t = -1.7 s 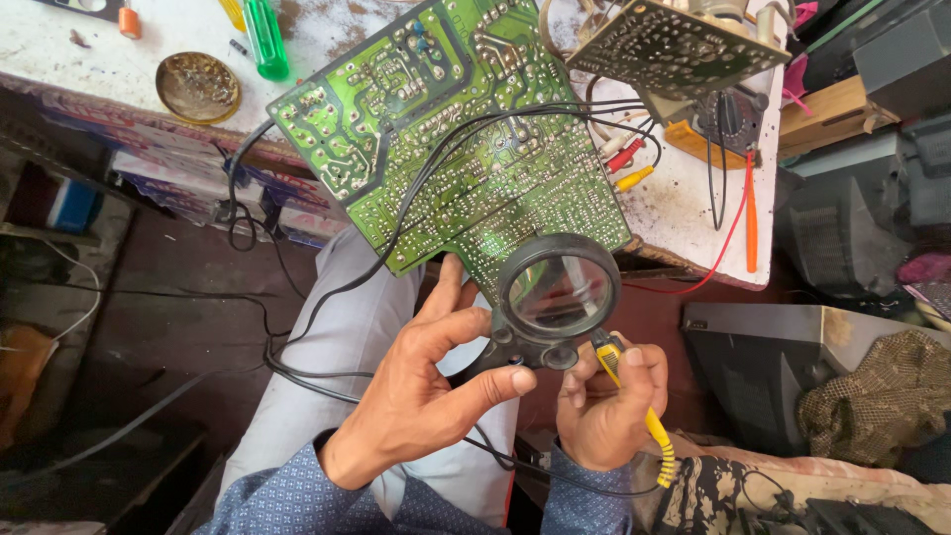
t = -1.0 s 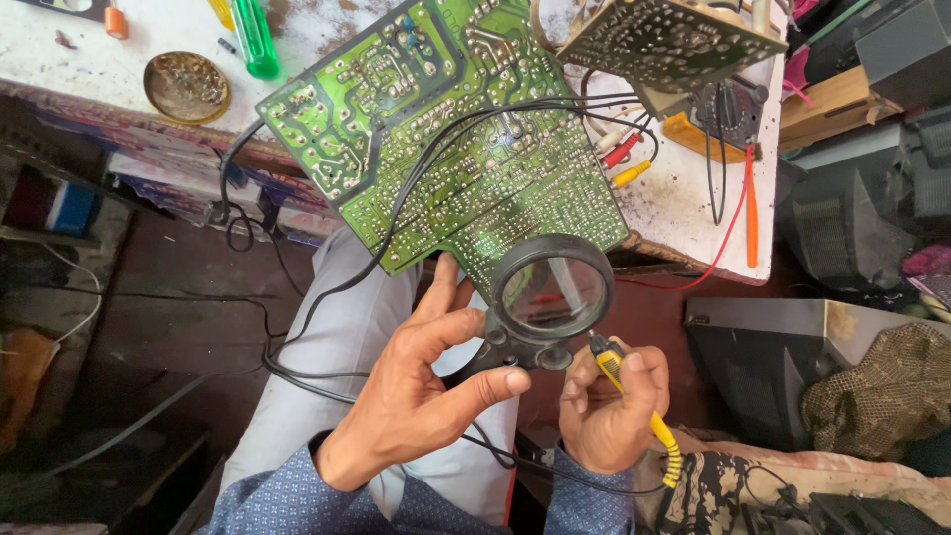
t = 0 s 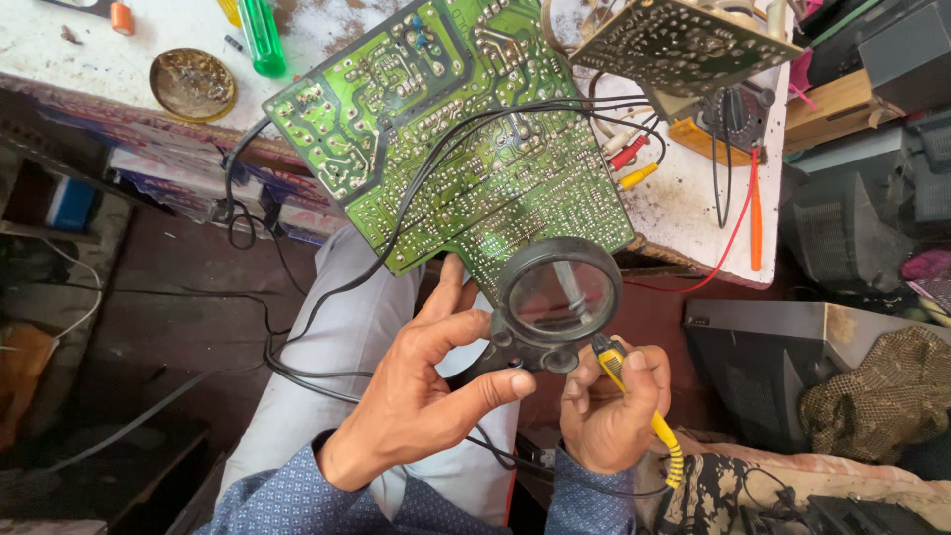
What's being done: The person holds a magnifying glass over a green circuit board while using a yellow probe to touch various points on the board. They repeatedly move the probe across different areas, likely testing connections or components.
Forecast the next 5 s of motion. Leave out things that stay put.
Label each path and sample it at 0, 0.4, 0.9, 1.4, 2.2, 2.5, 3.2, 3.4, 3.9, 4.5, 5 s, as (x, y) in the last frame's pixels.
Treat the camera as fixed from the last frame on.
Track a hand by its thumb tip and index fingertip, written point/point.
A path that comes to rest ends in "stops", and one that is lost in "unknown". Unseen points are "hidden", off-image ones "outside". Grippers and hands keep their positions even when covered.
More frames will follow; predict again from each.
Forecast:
black magnifying glass: (550, 311) (548, 311) (547, 312) (546, 311) (544, 314) (546, 313) (544, 314) (547, 316) (546, 315) (508, 302) (394, 309)
yellow-handled soldering iron (probe): (611, 360) (609, 360) (611, 359) (614, 362) (609, 360) (609, 360) (610, 362) (610, 362) (604, 365) (651, 338) (336, 146)
left hand: (528, 389)/(528, 332) (527, 389)/(527, 327) (526, 390)/(525, 325) (525, 388)/(525, 328) (523, 391)/(523, 334) (525, 392)/(525, 335) (524, 393)/(524, 336) (524, 392)/(523, 338) (525, 392)/(526, 334) (486, 377)/(488, 326) (396, 370)/(408, 328)
right hand: (641, 357)/(627, 354) (642, 359)/(625, 356) (642, 357)/(625, 352) (646, 359)/(630, 360) (640, 356)/(622, 355) (642, 356)/(625, 354) (640, 359)/(624, 360) (641, 358)/(623, 357) (636, 362)/(623, 363) (682, 331)/(657, 339) (301, 127)/(305, 125)

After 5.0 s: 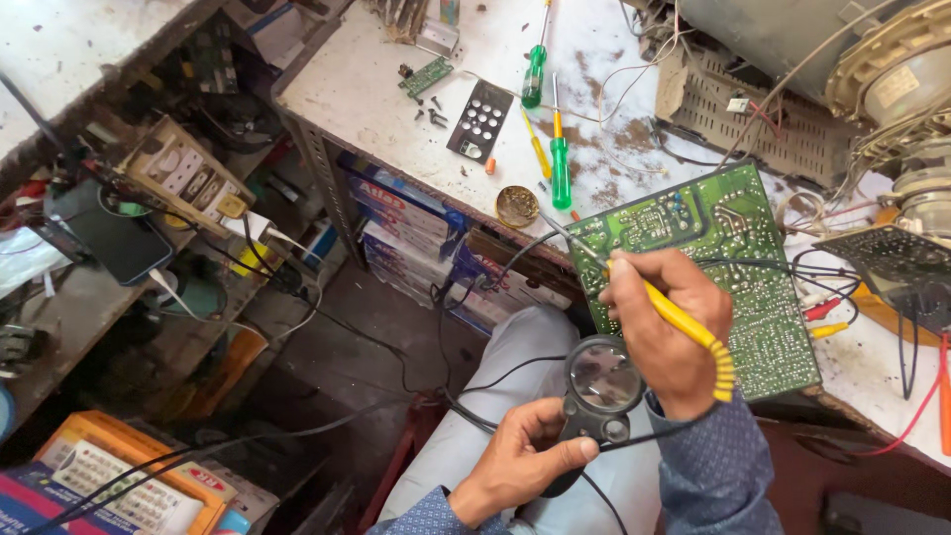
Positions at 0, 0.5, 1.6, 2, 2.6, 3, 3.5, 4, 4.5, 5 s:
black magnifying glass: (597, 401) (587, 393) (708, 443) (718, 438) stops
yellow-handled soldering iron (probe): (636, 282) (618, 268) outside (778, 528) (766, 514) stops
left hand: (591, 452)/(602, 421) (579, 439)/(587, 422) (691, 502)/(685, 459) (699, 500)/(702, 451) (697, 503)/(702, 455) stops
right hand: (620, 266)/(615, 263) (602, 245)/(601, 259) outside outside/(796, 533) (803, 519)/(784, 518) (803, 517)/(781, 509) (804, 520)/(785, 521) stops

